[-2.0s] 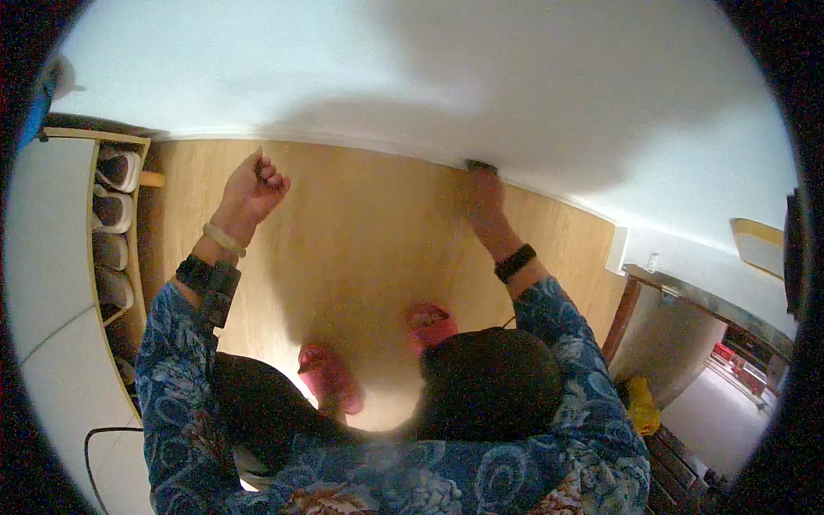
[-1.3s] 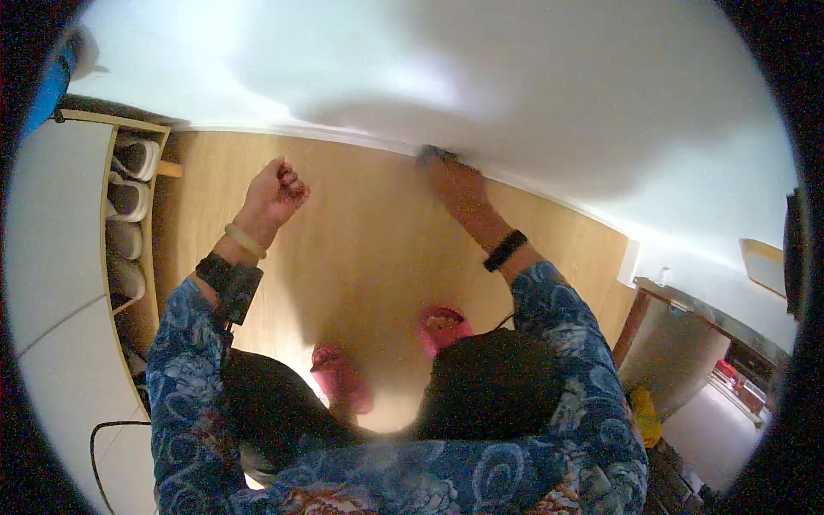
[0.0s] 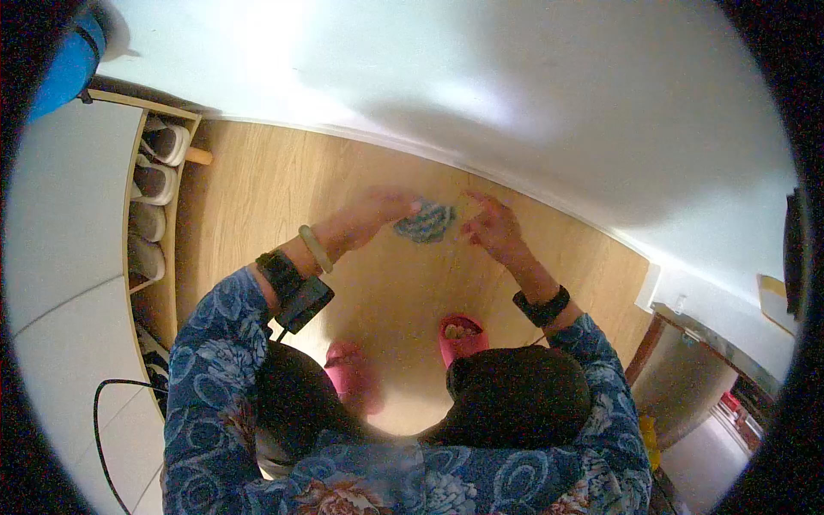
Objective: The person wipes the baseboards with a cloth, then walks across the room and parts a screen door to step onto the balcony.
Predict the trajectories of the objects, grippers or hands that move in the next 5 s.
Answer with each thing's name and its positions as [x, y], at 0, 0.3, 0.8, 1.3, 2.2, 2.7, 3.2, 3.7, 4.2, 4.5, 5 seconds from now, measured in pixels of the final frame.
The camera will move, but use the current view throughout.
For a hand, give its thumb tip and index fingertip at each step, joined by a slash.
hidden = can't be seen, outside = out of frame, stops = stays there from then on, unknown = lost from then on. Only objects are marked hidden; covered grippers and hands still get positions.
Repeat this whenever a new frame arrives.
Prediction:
blue patterned cleaning cloth: [426, 221] [428, 241] [447, 258] [613, 282] [650, 253] [581, 219] [483, 173] [400, 142] [339, 147] [381, 158] [270, 133]
left hand: [417, 207]/[425, 207] [425, 222]/[426, 222] [437, 229]/[441, 219] [424, 218]/[429, 211] [406, 207]/[408, 208] [403, 200]/[409, 203] [362, 205]/[368, 208] [335, 218]/[345, 220] [309, 241]/[319, 241] [303, 249]/[312, 248] [284, 301]/[292, 297]
right hand: [468, 226]/[469, 190] [447, 247]/[442, 215] [463, 276]/[446, 249] [625, 276]/[623, 271] [640, 251]/[643, 253] [556, 219]/[562, 221] [454, 187]/[460, 190] [384, 164]/[387, 165] [342, 159]/[342, 152] [376, 169]/[377, 160] [277, 146]/[270, 140]

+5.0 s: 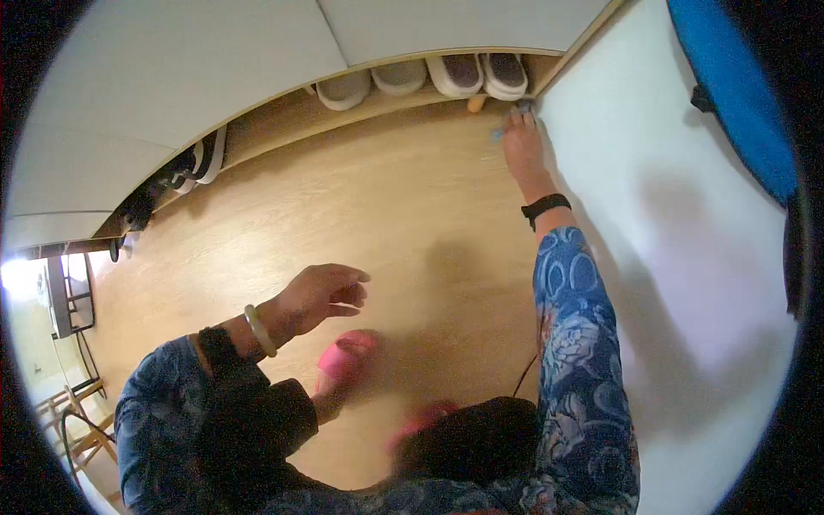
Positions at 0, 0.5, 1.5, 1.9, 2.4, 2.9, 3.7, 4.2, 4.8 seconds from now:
blue patterned cleaning cloth: [519, 111] [525, 109] [587, 290] [586, 383] [560, 473] outside [541, 460] [552, 493] outside
left hand: [353, 274]/[366, 279] [328, 290]/[341, 293] [451, 345]/[461, 351] [439, 415]/[450, 419] [418, 486]/[432, 486] outside outside outside outside
right hand: [510, 128]/[511, 115] [523, 117]/[525, 118] [569, 312]/[579, 293] [572, 401]/[583, 389] [565, 475]/[567, 469] [525, 514]/[525, 508] [541, 466]/[541, 457] [549, 499]/[555, 492] outside

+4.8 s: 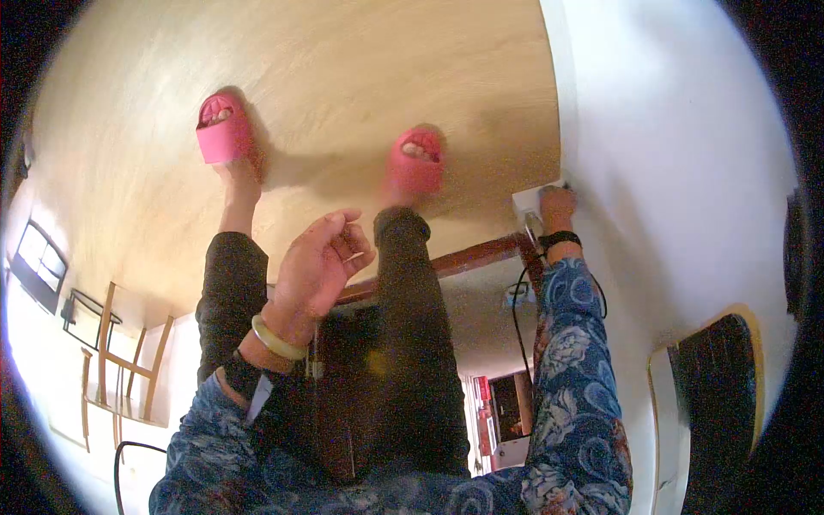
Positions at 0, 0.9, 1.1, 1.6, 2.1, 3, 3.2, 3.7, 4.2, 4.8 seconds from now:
blue patterned cleaning cloth: [556, 188] [519, 199] [489, 243] [479, 103] [394, 66] hidden hidden outside [418, 36] hidden
left hand: [333, 218]/[352, 215] [357, 239]/[374, 237] [345, 234]/[363, 231] [306, 213]/[327, 206] [247, 222]/[261, 215] [233, 192]/[241, 182] [234, 185]/[243, 176] [227, 181]/[237, 172] [182, 190]/[188, 179] [100, 402]/[100, 397]
right hand: [544, 195]/[546, 195] [519, 212]/[520, 211] [492, 230]/[493, 229] [512, 114]/[490, 99] [417, 58]/[401, 46] unknown

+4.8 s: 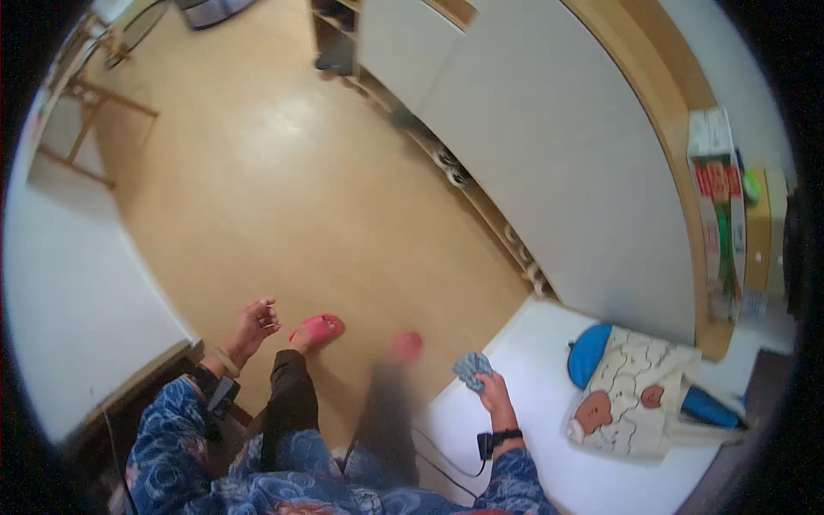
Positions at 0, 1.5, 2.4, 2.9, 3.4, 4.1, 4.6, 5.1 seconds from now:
blue patterned cleaning cloth: [472, 371] [406, 78] hidden outside outside outside outside outside
left hand: [266, 304]/[271, 305] [103, 369]/[107, 372] [89, 305]/[96, 309] [50, 130]/[48, 135] [98, 75]/[94, 78] outside outside outside
right hand: [478, 376]/[474, 362] [401, 66]/[406, 66] unknown

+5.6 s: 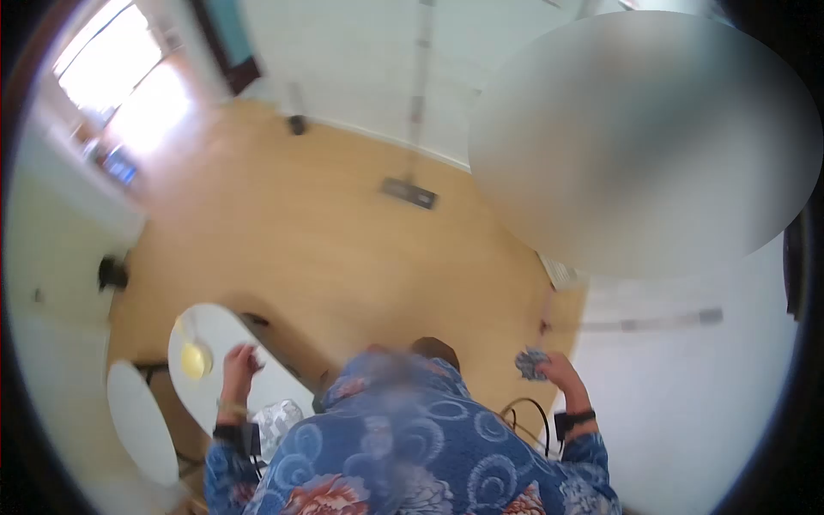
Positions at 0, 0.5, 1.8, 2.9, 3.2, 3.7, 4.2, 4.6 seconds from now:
blue patterned cleaning cloth: [532, 363] hidden [242, 74] [140, 65] [125, 65] [162, 59] [152, 52] [159, 43]
left hand: [250, 346]/[254, 350] [351, 39]/[343, 43] [151, 84]/[151, 84] [88, 105]/[89, 105] [99, 92]/[100, 92] [99, 84]/[99, 84] [98, 83]/[98, 85] [105, 111]/[105, 113]
right hand: [538, 368]/[531, 360] [356, 144]/[355, 147] [234, 71]/[247, 72] [120, 59]/[124, 59] [126, 61]/[128, 62] [162, 56]/[163, 59] [151, 51]/[153, 52] [159, 43]/[159, 44]

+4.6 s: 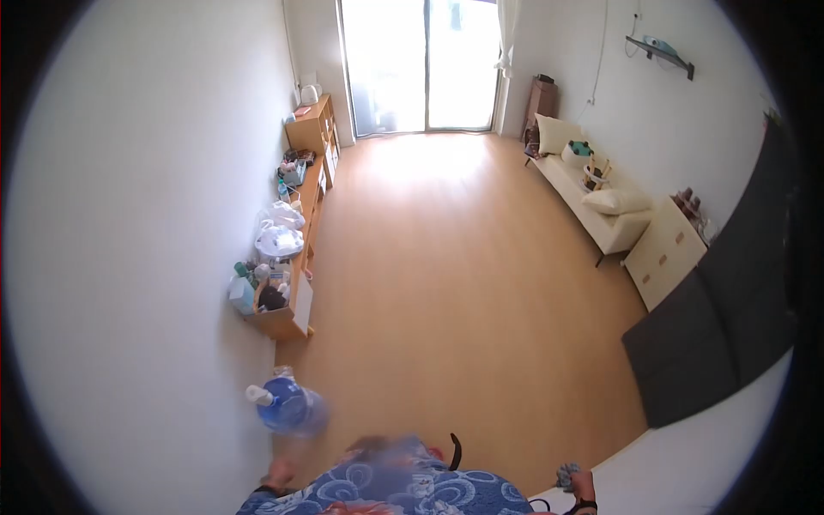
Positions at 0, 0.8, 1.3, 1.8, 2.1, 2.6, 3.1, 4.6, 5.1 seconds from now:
blue patterned cleaning cloth: [568, 476] [562, 251] [542, 176] [486, 117] hidden hidden hidden [409, 71] [370, 86]
left hand: [293, 468]/[292, 468] [384, 184]/[382, 191] [370, 228]/[367, 232] [401, 109]/[401, 112] [442, 59]/[442, 62] [438, 49]/[438, 51] [409, 65]/[408, 66] [381, 70]/[380, 71] [364, 83]/[365, 82]
right hand: [568, 474]/[565, 468] [531, 236]/[528, 237] [541, 174]/[538, 175] [485, 117]/[485, 115] [475, 118]/[475, 117] [462, 102]/[462, 102] [456, 95]/[455, 96] [410, 70]/[409, 72] [371, 85]/[371, 87]

